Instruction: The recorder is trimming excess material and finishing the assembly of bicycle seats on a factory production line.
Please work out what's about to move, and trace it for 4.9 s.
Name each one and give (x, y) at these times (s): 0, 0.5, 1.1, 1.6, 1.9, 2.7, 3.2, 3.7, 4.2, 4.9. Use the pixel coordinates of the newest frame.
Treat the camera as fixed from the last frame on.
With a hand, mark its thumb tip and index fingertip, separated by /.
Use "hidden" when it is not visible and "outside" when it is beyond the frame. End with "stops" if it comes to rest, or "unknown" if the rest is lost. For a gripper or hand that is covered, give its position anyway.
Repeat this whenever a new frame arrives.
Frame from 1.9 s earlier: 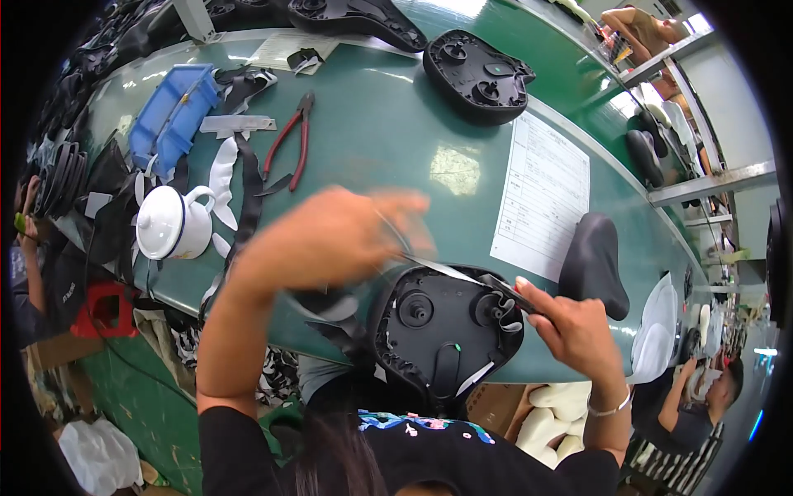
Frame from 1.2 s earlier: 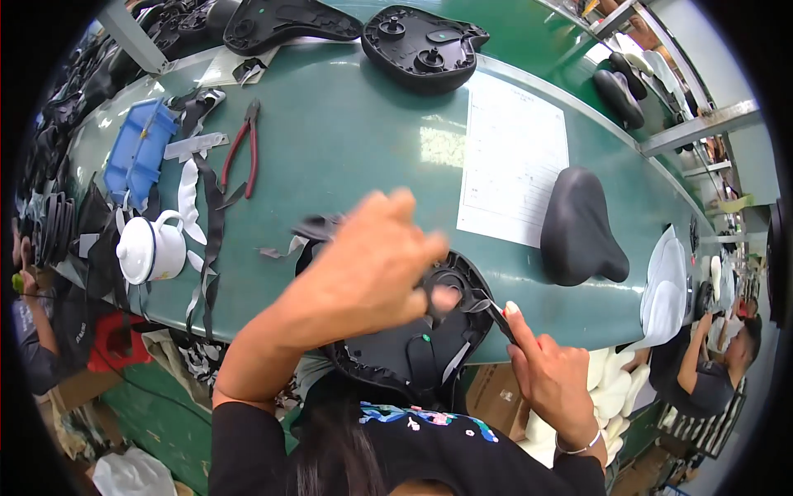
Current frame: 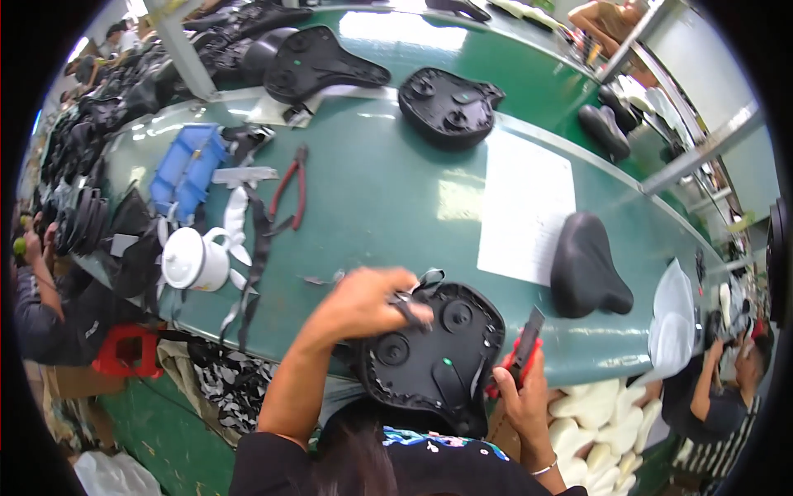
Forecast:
red utility knife: (520, 353) (519, 175) (583, 124) (499, 181) (456, 314) (450, 345) (506, 240) (449, 301) (450, 316) (453, 255)
black bicycle seat: (434, 353) (380, 18) (380, 18) (380, 18) (380, 18) (380, 18) (380, 18) hidden hidden hidden
black bicycle seat: (603, 130) (603, 130) (583, 117) (501, 118) (374, 259) (354, 300) (360, 314) (363, 330) (373, 317) (395, 286)
black and white trim strip: (411, 301) (351, 344) hidden hidden hidden hidden hidden hidden hidden hidden
black and white trim strip: hidden hidden hidden hidden hidden hidden (469, 266) (401, 264) (344, 246) (350, 232)
left hand: (408, 294)/(393, 283) (409, 332)/(423, 320) (420, 208)/(414, 210) (383, 166)/(399, 172) (346, 207)/(356, 206) (329, 254)/(328, 251) (305, 278)/(273, 262) (416, 279)/(399, 287) (336, 219)/(351, 232) (294, 210)/(331, 238)
right hand: (493, 372)/(512, 337) (495, 179)/(509, 160) (567, 109)/(582, 112) (491, 198)/(484, 170) (453, 329)/(444, 295) (451, 370)/(460, 323) (478, 263)/(488, 230) (473, 334)/(458, 289) (462, 353)/(459, 307) (485, 281)/(459, 252)

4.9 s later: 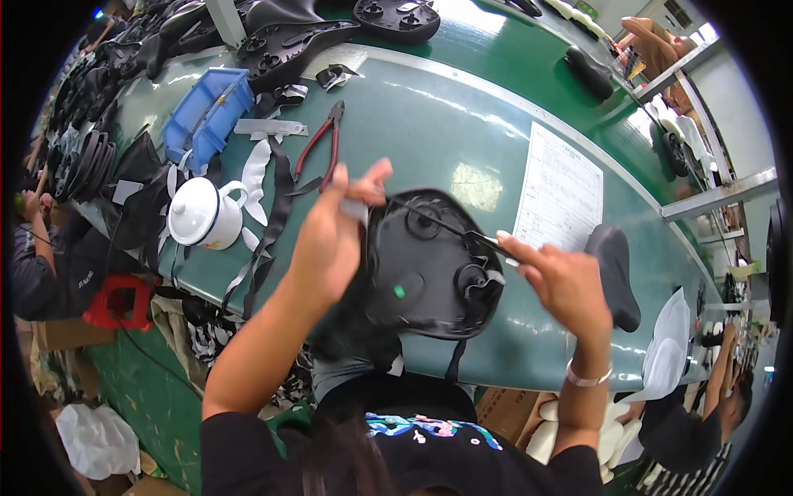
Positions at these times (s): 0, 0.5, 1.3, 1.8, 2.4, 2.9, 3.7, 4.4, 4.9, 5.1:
red utility knife: (493, 247) (510, 312) (514, 319) (484, 373) (618, 194) (559, 63) (492, 194) (502, 286) (518, 288) (506, 231)
black bicycle seat: (421, 267) (429, 331) (427, 337) outside stops
black bicycle seat: (589, 72) (589, 72) (589, 72) (589, 72) (589, 72) (534, 24) (541, 73) (426, 245) (396, 293) (392, 297)
black and white trim strip: (390, 205) (361, 187) (374, 189) (397, 227) (415, 255) (415, 255) (415, 255) hidden hidden hidden
left hand: (340, 172)/(375, 208) (353, 244)/(353, 225) (379, 138)/(386, 179) unknown
right hand: (519, 278)/(500, 245) (531, 338)/(517, 296) (523, 345)/(507, 299) (482, 394)/(508, 354) (595, 192)/(616, 170) (555, 51)/(560, 52) (521, 196)/(516, 178) (508, 317)/(504, 276) (493, 311)/(532, 266) (492, 254)/(507, 219)

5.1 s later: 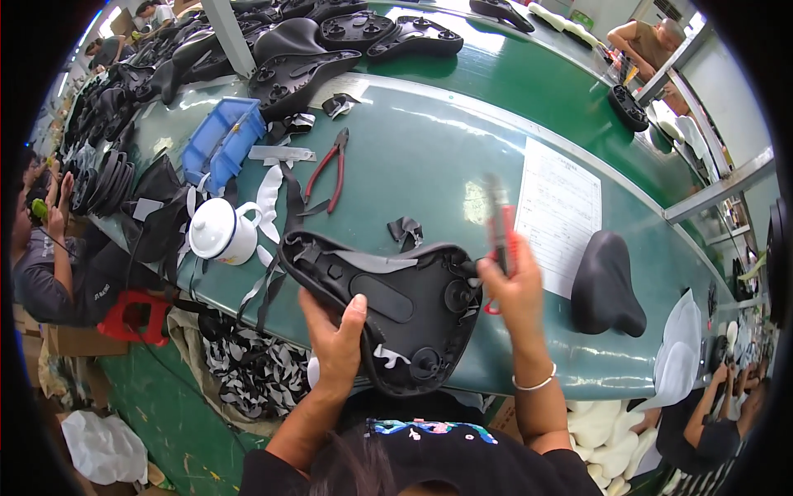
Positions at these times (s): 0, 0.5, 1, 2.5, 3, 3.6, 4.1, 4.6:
red utility knife: (502, 242) (528, 289) (485, 307) (518, 307) (495, 343) (520, 216) (509, 254) (484, 314)
black bicycle seat: (394, 304) (409, 316) (411, 307) (449, 320) (440, 288) (421, 292) (427, 292) (431, 286)
black and white trim strip: hidden (455, 278) (396, 218) (317, 247) stops
black and white trim strip: hidden hidden hidden hidden hidden (487, 256) (470, 226) (401, 201)
left hand: (361, 294)/(320, 265) (454, 276)/(454, 272) (424, 204)/(424, 224) (420, 340)/(392, 307) (419, 322)/(385, 271) (400, 343)/(399, 368) (469, 244)/(451, 247) (367, 134)/(378, 132)
right hand: (489, 264)/(502, 231) (514, 306)/(531, 266) (488, 348)/(496, 303) (540, 330)/(525, 296) (489, 375)/(507, 335) (493, 243)/(501, 212) (528, 271)/(526, 228) (492, 350)/(499, 306)

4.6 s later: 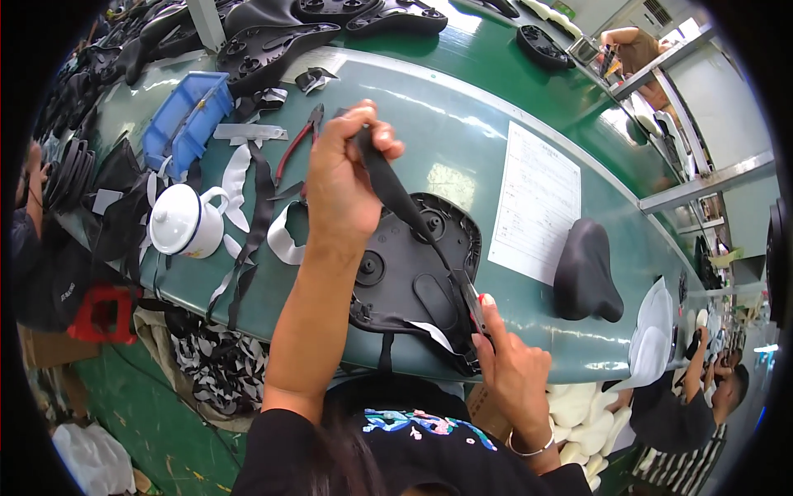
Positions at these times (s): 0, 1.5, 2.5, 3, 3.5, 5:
red utility knife: (472, 305) (479, 358) (487, 270) (541, 98) (470, 26) (463, 304)
black bicycle seat: (415, 275) (409, 269) (403, 268) (353, 15) stops
black bicycle seat: (545, 47) (545, 47) (545, 47) (545, 47) (545, 47) (402, 270)
black and white trim strip: (390, 186) (404, 274) hidden hidden hidden hidden
left hand: (355, 109)/(367, 107) (395, 234)/(354, 246) (383, 216)/(363, 224) (448, 143)/(443, 148) (459, 173)/(452, 177) (383, 216)/(370, 207)
right hand: (481, 342)/(489, 298) (490, 388)/(494, 355) (468, 283)/(480, 262) (522, 98)/(529, 96) (460, 24)/(467, 22) (468, 346)/(466, 308)

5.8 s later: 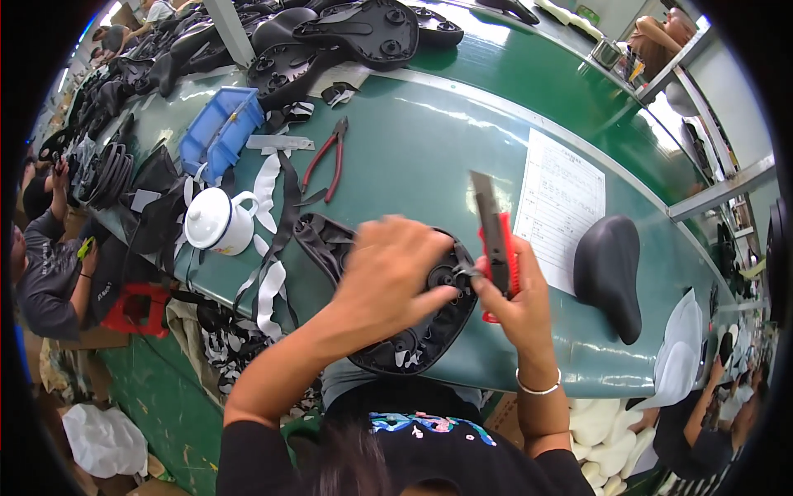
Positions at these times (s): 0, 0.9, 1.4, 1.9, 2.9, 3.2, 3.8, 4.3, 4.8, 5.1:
red utility knife: (496, 248) (491, 253) (481, 251) (517, 314) (639, 350) (610, 341) (518, 298) (494, 313) (477, 259) (507, 248)
black bicycle seat: (396, 304) (419, 277) (435, 306) (433, 319) (457, 124) (459, 26) stops
black bicycle seat: (608, 273) (608, 273) (608, 273) (608, 273) (606, 267) (588, 252) (425, 279) (405, 271) (393, 301) (400, 307)
black and white trim strip: (466, 270) (451, 200) (383, 258) (427, 250) (386, 160) (429, 333) hidden hidden hidden hidden
left hand: (446, 282)/(442, 244) (439, 216)/(447, 197) (347, 237)/(383, 257) (383, 245)/(388, 221) (408, 177)/(404, 164) (465, 298)/(499, 248) (409, 199)/(410, 210) (403, 208)/(395, 207) (353, 259)/(334, 245) (406, 277)/(375, 251)
right hand: (475, 281)/(489, 235) (496, 288)/(495, 244) (520, 269)/(489, 244) (536, 337)/(519, 298) (624, 337)/(643, 330) (607, 332)/(620, 314) (523, 305)/(524, 285) (494, 341)/(487, 304) (482, 282)/(508, 239) (489, 265)/(504, 233)

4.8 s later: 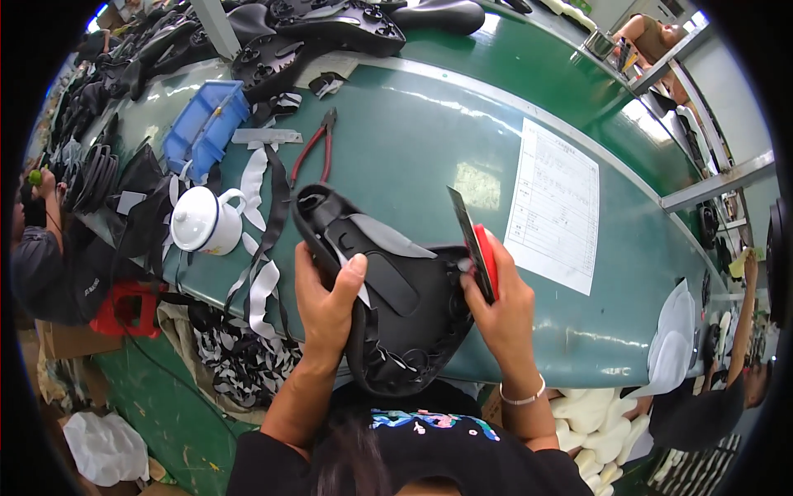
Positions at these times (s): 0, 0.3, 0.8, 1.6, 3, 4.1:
red utility knife: (478, 254) (509, 244) (479, 286) (486, 273) (482, 394) (499, 293)
black bicycle seat: (394, 298) (402, 304) (390, 303) (400, 260) (418, 338) (425, 251)
black and white trim strip: hidden hidden (440, 248) (396, 188) (212, 216) hidden
left hand: (354, 257)/(333, 242) (407, 273)/(376, 247) (439, 271)/(415, 275) (360, 145)/(382, 164) (160, 205)/(191, 196) (473, 289)/(458, 297)
right hand: (484, 277)/(510, 235) (490, 261)/(505, 228) (484, 318)/(481, 274) (503, 303)/(493, 263) (485, 408)/(504, 367) (507, 323)/(515, 280)

